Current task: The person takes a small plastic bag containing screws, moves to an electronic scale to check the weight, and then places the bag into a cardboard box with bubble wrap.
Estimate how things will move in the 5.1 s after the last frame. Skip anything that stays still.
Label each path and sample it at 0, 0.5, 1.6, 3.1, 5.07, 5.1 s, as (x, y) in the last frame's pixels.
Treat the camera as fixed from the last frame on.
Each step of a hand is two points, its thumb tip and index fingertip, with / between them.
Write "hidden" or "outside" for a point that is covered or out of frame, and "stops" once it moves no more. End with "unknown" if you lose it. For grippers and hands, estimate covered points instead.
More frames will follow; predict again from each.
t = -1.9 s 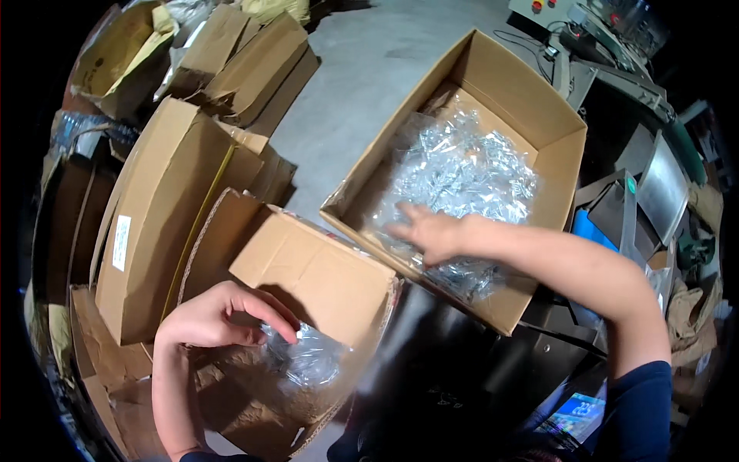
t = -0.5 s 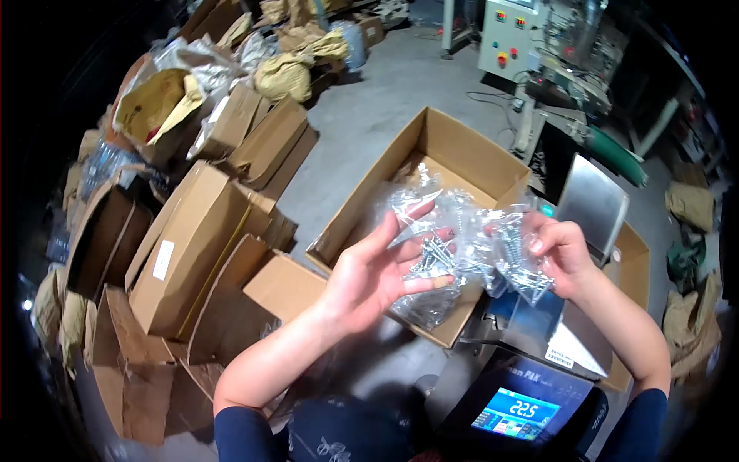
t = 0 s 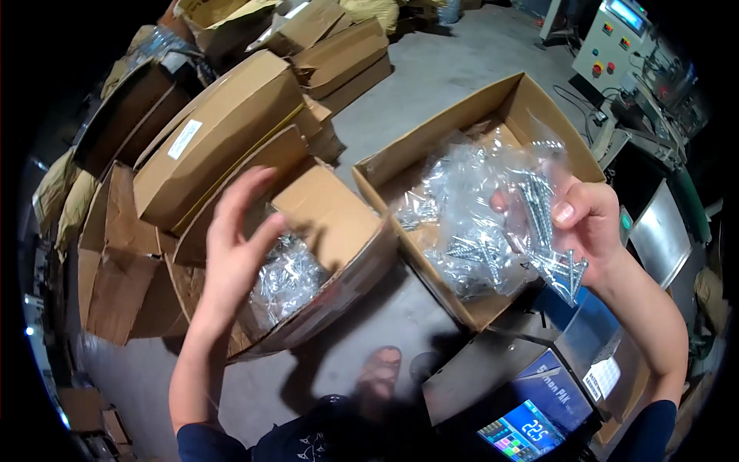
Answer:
bunch of clear screw bags: (514, 225) (415, 242) (402, 217) (300, 293) hidden hidden
left hand: (294, 216)/(286, 174) (278, 256)/(265, 216) (269, 241)/(255, 215) (281, 263)/(278, 277) (303, 378)/(317, 348) (306, 380)/(324, 352)
right hand: (563, 209)/(518, 169) (416, 218)/(406, 219) (442, 171)/(389, 178) (393, 246)/(373, 218) (446, 250)/(423, 212) (444, 248)/(426, 210)

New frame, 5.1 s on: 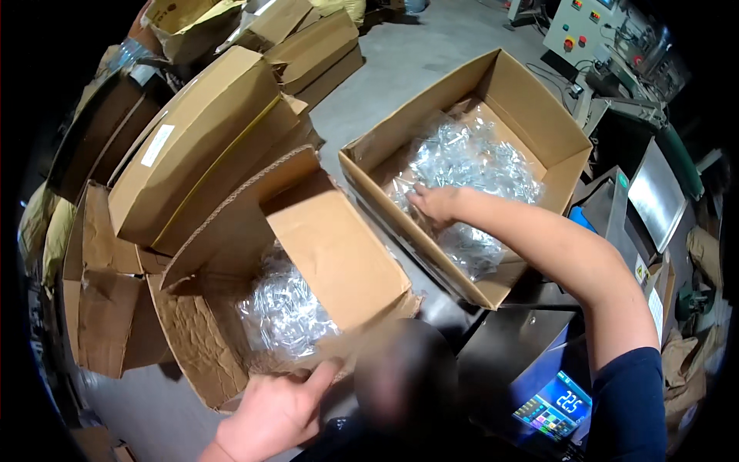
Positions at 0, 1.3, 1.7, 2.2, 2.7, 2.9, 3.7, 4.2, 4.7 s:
small clear bag of screws: (406, 194) (388, 170) hidden hidden hidden hidden hidden hidden hidden
small clear bags of screws: hidden hidden hidden hidden (394, 203) (403, 199) (407, 184) (433, 172) (279, 255)
left hand: (319, 392)/(333, 358) (361, 104)/(418, 126) (314, 197)/(380, 206) (392, 202)/(391, 186) (386, 212)/(385, 198) (398, 194)/(395, 190) (402, 184)/(393, 180) (413, 150)/(422, 166) (274, 235)/(288, 235)
right hand: (438, 233)/(414, 196) (561, 194)/(549, 178) (579, 231)/(573, 225) (575, 225)/(571, 213) (573, 220)/(570, 209) stops

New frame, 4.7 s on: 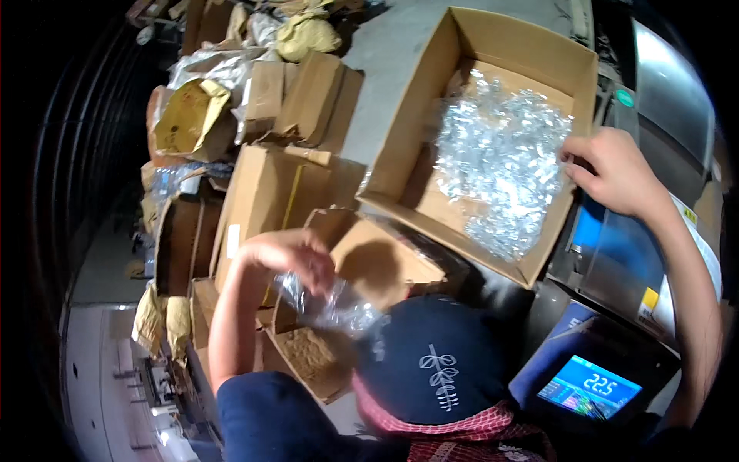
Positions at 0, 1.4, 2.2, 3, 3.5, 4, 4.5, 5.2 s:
small clear bags of screws: hidden (437, 199) (301, 294) (291, 313) (297, 317) hidden hidden hidden
small clear bag of screws: hidden hidden hidden (379, 259) (379, 259) (379, 259) (355, 289) hidden
left hand: (316, 294)/(332, 285) (432, 184)/(429, 176) (293, 295)/(302, 296) (264, 318)/(295, 304) (277, 335)/(280, 303) (349, 267)/(341, 248) (359, 286)/(357, 284) (493, 190)/(529, 190)
right hand: (573, 169)/(574, 161) (570, 166)/(567, 152) (323, 247)/(333, 255) (326, 337)/(327, 308) (330, 309)/(324, 301) (407, 210)/(393, 192) (648, 230)/(644, 190) (645, 239)/(646, 180)

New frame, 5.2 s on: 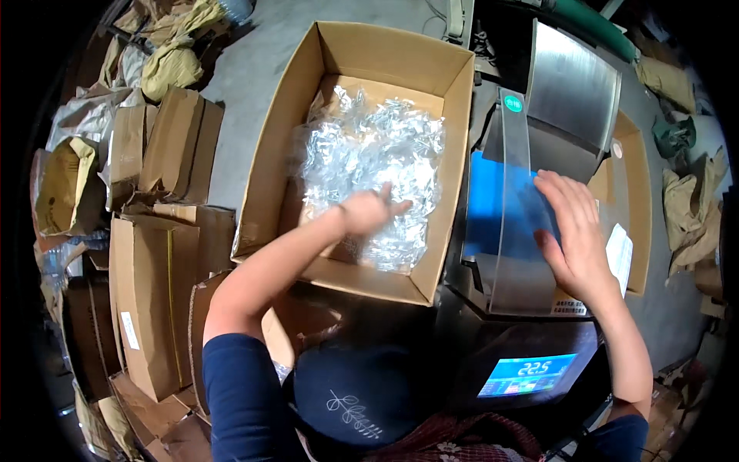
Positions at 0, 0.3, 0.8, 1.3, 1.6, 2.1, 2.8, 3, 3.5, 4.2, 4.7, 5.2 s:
small clear bag of screws: hidden (352, 209) (328, 239) hidden hidden hidden hidden hidden hidden hidden hidden hidden
handful of clear screw bags: hidden hidden hidden hidden (387, 243) (355, 191) (179, 388) (173, 401) (191, 430) (191, 452) (193, 446) (190, 443)
small clear bag of screws: hidden hidden hidden hidden hidden hidden hidden hidden (204, 396) (185, 391) hidden hidden
left hand: (365, 211)/(403, 201) (339, 193)/(356, 191) (339, 220)/(332, 220) (288, 317)/(286, 294) (389, 250)/(420, 225) (337, 188)/(335, 158) (181, 403)/(164, 363) (180, 417)/(164, 392) (195, 439)/(181, 424) (196, 455)/(183, 450) (212, 453)/(185, 431) (210, 443)/(179, 418)
right hand: (544, 234)/(541, 182) (543, 229)/(540, 179) (542, 226)/(541, 178) (536, 226)/(542, 178) (538, 226)/(547, 171) (531, 227)/(534, 179) (254, 345)/(237, 321) (233, 406)/(200, 370) (213, 398)/(205, 375) (203, 394)/(197, 387) (205, 403)/(215, 407) (235, 424)/(218, 398)

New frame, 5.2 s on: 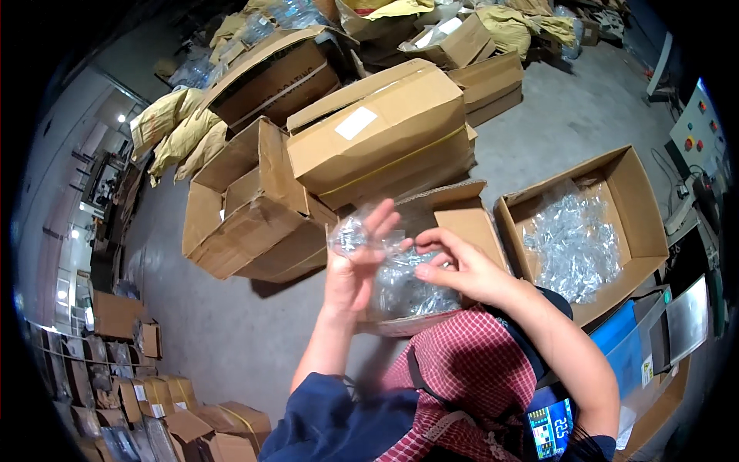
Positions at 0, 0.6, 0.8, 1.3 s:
handful of clear screw bags: (352, 236) (344, 241) (353, 235) (424, 247)
left hand: (381, 258)/(376, 215) (375, 265)/(369, 246) (380, 252)/(369, 211) (423, 271)/(411, 222)
right hand: (421, 272)/(419, 244) (444, 248)/(449, 229) (430, 272)/(430, 231) (449, 237)/(450, 229)

